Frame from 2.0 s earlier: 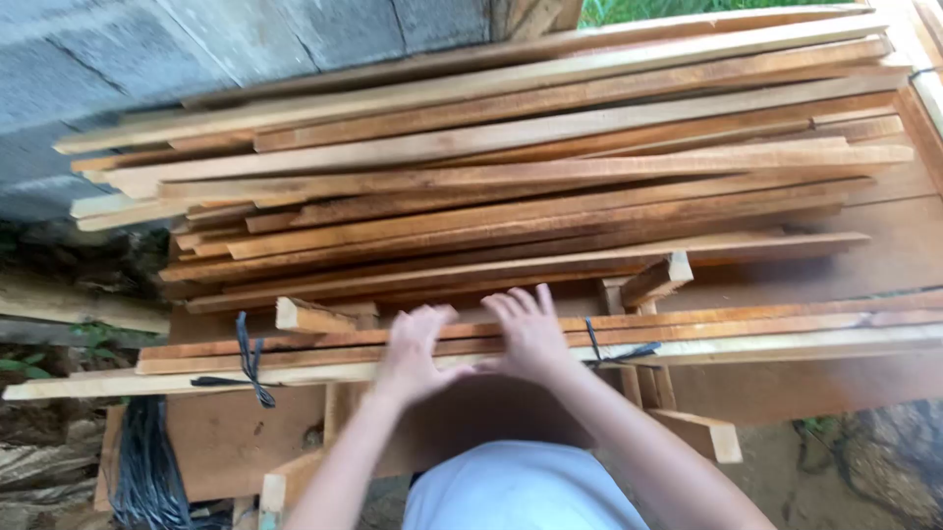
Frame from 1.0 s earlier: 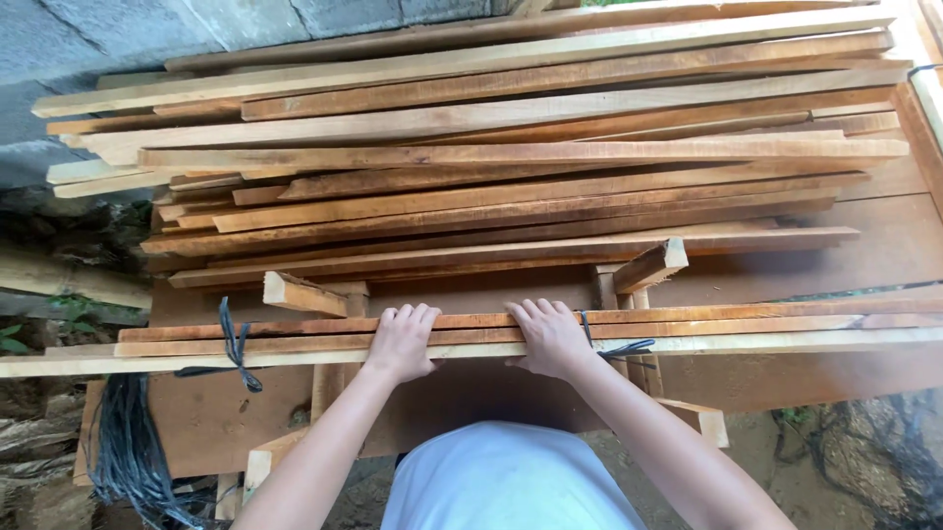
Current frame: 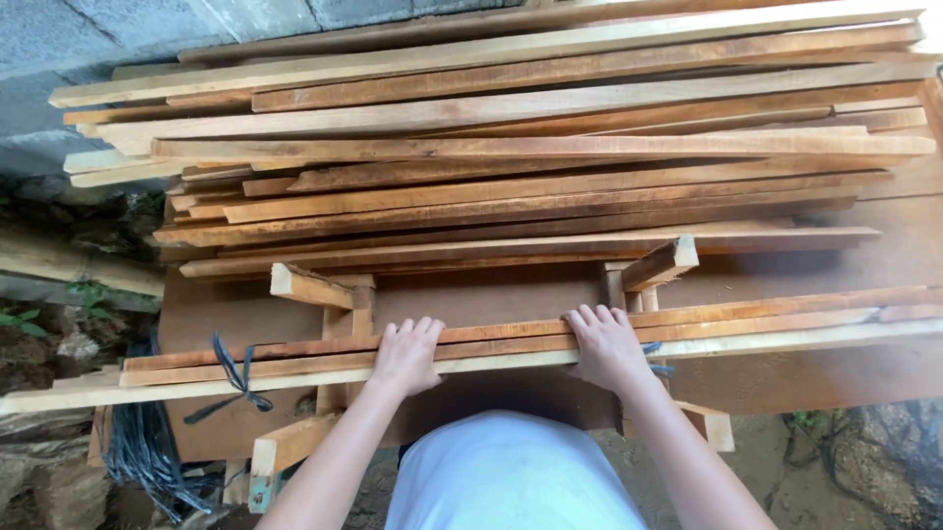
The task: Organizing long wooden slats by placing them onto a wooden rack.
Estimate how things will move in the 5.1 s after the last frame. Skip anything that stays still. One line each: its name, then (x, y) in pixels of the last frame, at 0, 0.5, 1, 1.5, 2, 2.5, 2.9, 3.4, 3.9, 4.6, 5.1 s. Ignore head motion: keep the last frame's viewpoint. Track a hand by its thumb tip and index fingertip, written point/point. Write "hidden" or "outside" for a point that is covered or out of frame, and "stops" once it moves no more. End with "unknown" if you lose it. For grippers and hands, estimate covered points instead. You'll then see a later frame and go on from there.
tied bundle of wooden slats: (486, 346) (487, 346) (493, 349) (496, 354) (498, 354) (501, 346) (492, 360) (496, 352) (498, 360) (480, 363) (425, 414)
left hand: (432, 376)/(437, 329) (441, 377)/(443, 327) (458, 377)/(448, 323) (468, 381)/(453, 331) (477, 382)/(455, 331) (624, 353)/(582, 326) (605, 387)/(596, 340) (646, 312)/(603, 323) (643, 331)/(611, 339) (381, 407)/(409, 430) (283, 387)/(343, 388)
right hand: (572, 373)/(569, 318) (567, 376)/(570, 323) (560, 376)/(566, 324) (537, 384)/(547, 323) (560, 377)/(567, 318) (623, 375)/(588, 368) (586, 349)/(568, 336) (608, 362)/(589, 353) (591, 359)/(574, 357) (494, 389)/(491, 388) (346, 410)/(383, 385)

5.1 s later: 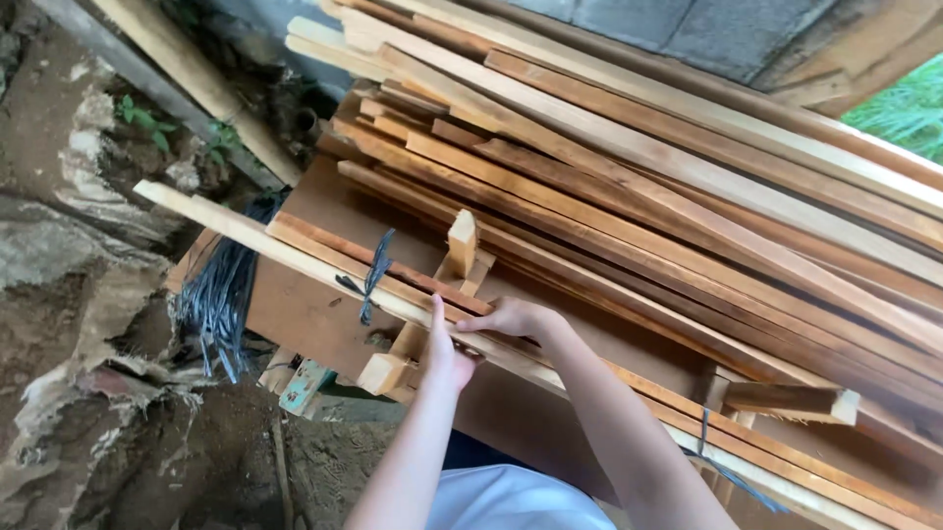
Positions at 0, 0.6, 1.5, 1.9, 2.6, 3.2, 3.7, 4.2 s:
tied bundle of wooden slats: (538, 365) (543, 356) (590, 356) (571, 367) (567, 344) (591, 338) (573, 345) (568, 347)
left hand: (431, 276)/(454, 308) (457, 276)/(464, 301) (549, 328)/(533, 349) (547, 350)/(533, 370) (523, 339)/(531, 341) (611, 375)/(605, 362) (656, 414)/(653, 341) (642, 416)/(652, 344)
right hand: (461, 327)/(484, 324) (524, 322)/(533, 307) (602, 377)/(636, 371) (600, 337)/(610, 364) (597, 331)/(630, 355) (640, 394)/(625, 407) (711, 422)/(674, 403) (701, 420)/(666, 405)

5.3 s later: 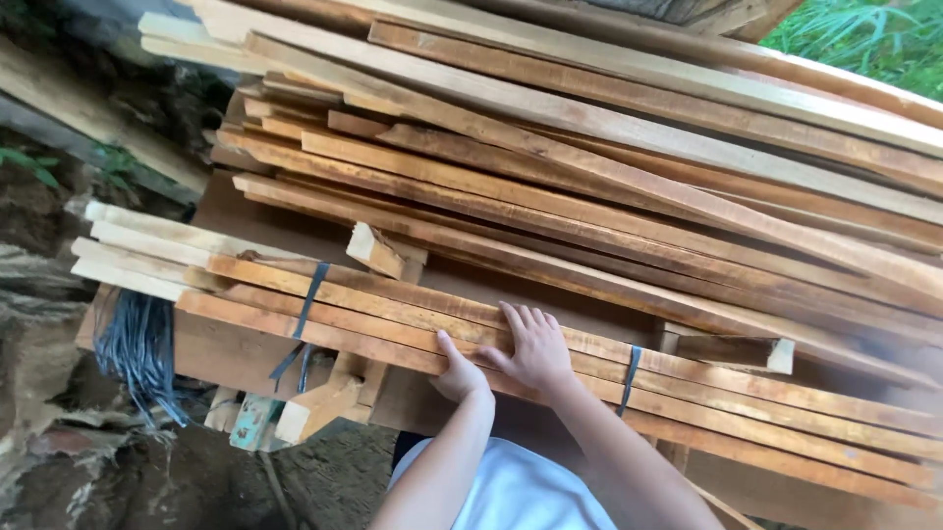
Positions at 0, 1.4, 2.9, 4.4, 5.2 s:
tied bundle of wooden slats: (501, 347) (502, 342) (495, 362) (485, 357) (497, 355)
left hand: (447, 327)/(443, 359) (442, 331)/(441, 353) (355, 438)/(354, 424) (329, 287)/(313, 281) (324, 284)/(324, 288)
right hand: (488, 353)/(503, 304) (476, 322)/(485, 296) (380, 353)/(376, 331) (341, 285)/(340, 271) (336, 290)/(338, 279)

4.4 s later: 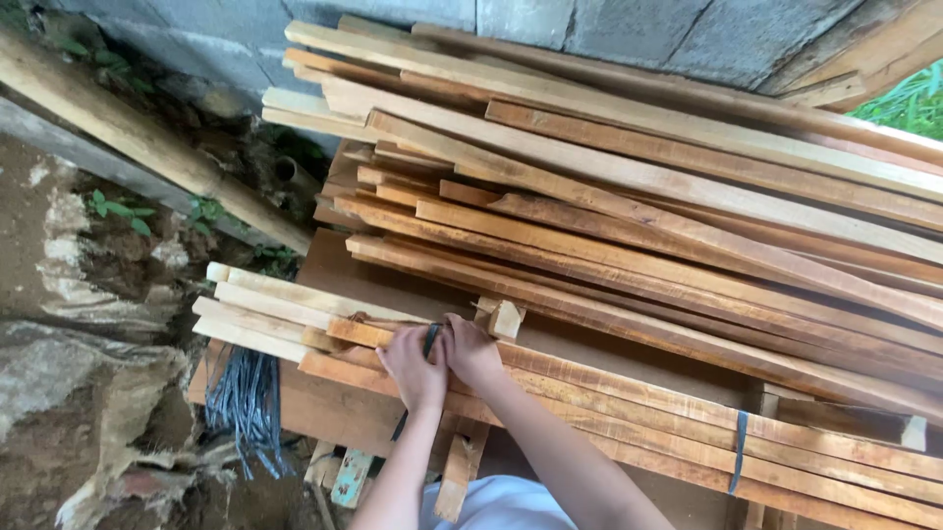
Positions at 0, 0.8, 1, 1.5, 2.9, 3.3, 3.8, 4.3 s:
tied bundle of wooden slats: (597, 415) (604, 413) (602, 418) (599, 419) (637, 397) (636, 401) (644, 404) (660, 424)
left hand: (442, 335)/(429, 329) (437, 332)/(435, 335) (435, 331)/(423, 330) (440, 338)/(437, 331) (642, 452)/(667, 379) (652, 459)/(674, 389) (618, 431)/(609, 448) (612, 423)/(613, 425)
right hand: (450, 333)/(447, 319) (439, 337)/(440, 326) (439, 341)/(440, 328) (456, 369)/(455, 338) (680, 379)/(702, 375) (669, 382)/(670, 380) (671, 390)/(674, 375) (682, 445)/(693, 398)

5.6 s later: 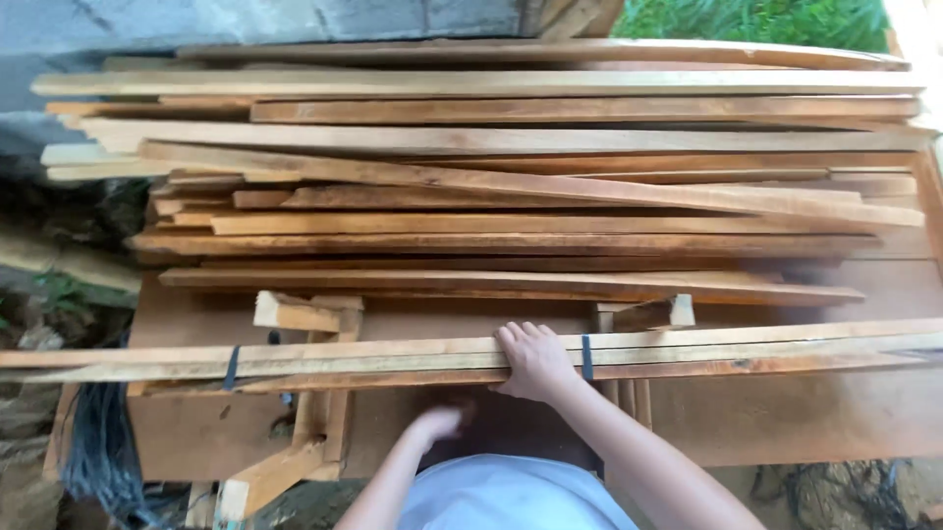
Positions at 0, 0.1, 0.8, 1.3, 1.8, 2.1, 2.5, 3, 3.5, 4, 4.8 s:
tied bundle of wooden slats: (471, 361) (473, 363) (483, 359) (479, 361) (474, 364) (474, 365) (463, 386) (430, 418) (418, 407) (426, 383) (433, 382)
left hand: (469, 409)/(466, 417) (485, 422)/(485, 424) (478, 385)/(480, 340) (464, 390)/(456, 318) (451, 391)/(425, 343) (452, 392)/(425, 339) (334, 443)/(358, 431) (236, 465)/(291, 445) (243, 456)/(300, 444) (370, 444)/(404, 433) (427, 399)/(455, 367)
right hand: (499, 388)/(503, 335) (496, 388)/(500, 332) (526, 391)/(530, 340) (516, 387)/(518, 334) (503, 393)/(517, 340) (497, 389)/(519, 351) (426, 368)/(455, 359) (277, 441)/(323, 408) (281, 405)/(307, 414) (411, 352)/(431, 353) (459, 369)/(488, 363)

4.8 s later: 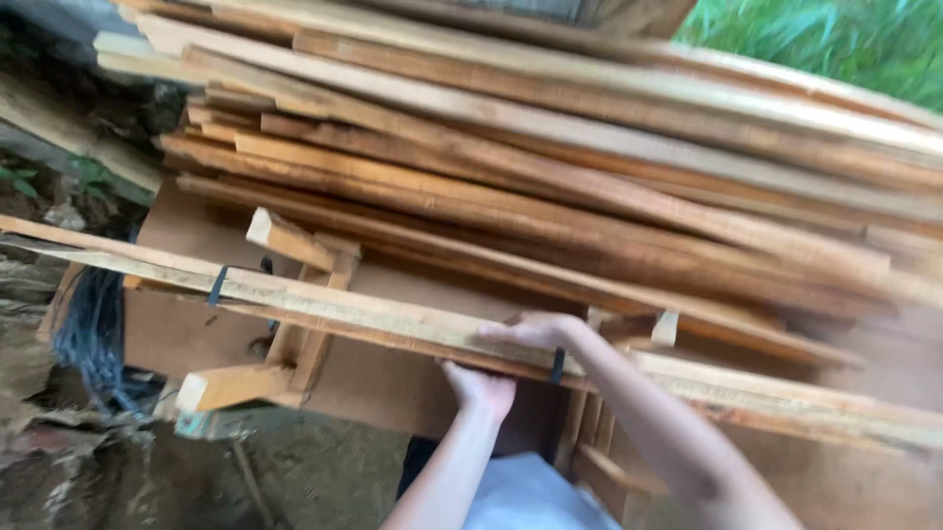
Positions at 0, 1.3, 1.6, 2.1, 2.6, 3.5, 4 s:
tied bundle of wooden slats: (449, 336) (472, 369) (462, 374) (449, 363) (473, 362) (468, 353) (429, 351)
left hand: (441, 351)/(475, 328) (415, 357)/(414, 374) (414, 371)/(414, 384) (356, 379)/(387, 363) (365, 373)/(401, 363) (380, 350)/(392, 377) (379, 364)/(400, 383)
right hand: (481, 330)/(507, 333) (482, 329)/(517, 341) (469, 336)/(489, 345) (449, 333)/(481, 332) (444, 333)/(471, 315) (476, 324)/(487, 310) (496, 350)/(528, 350)

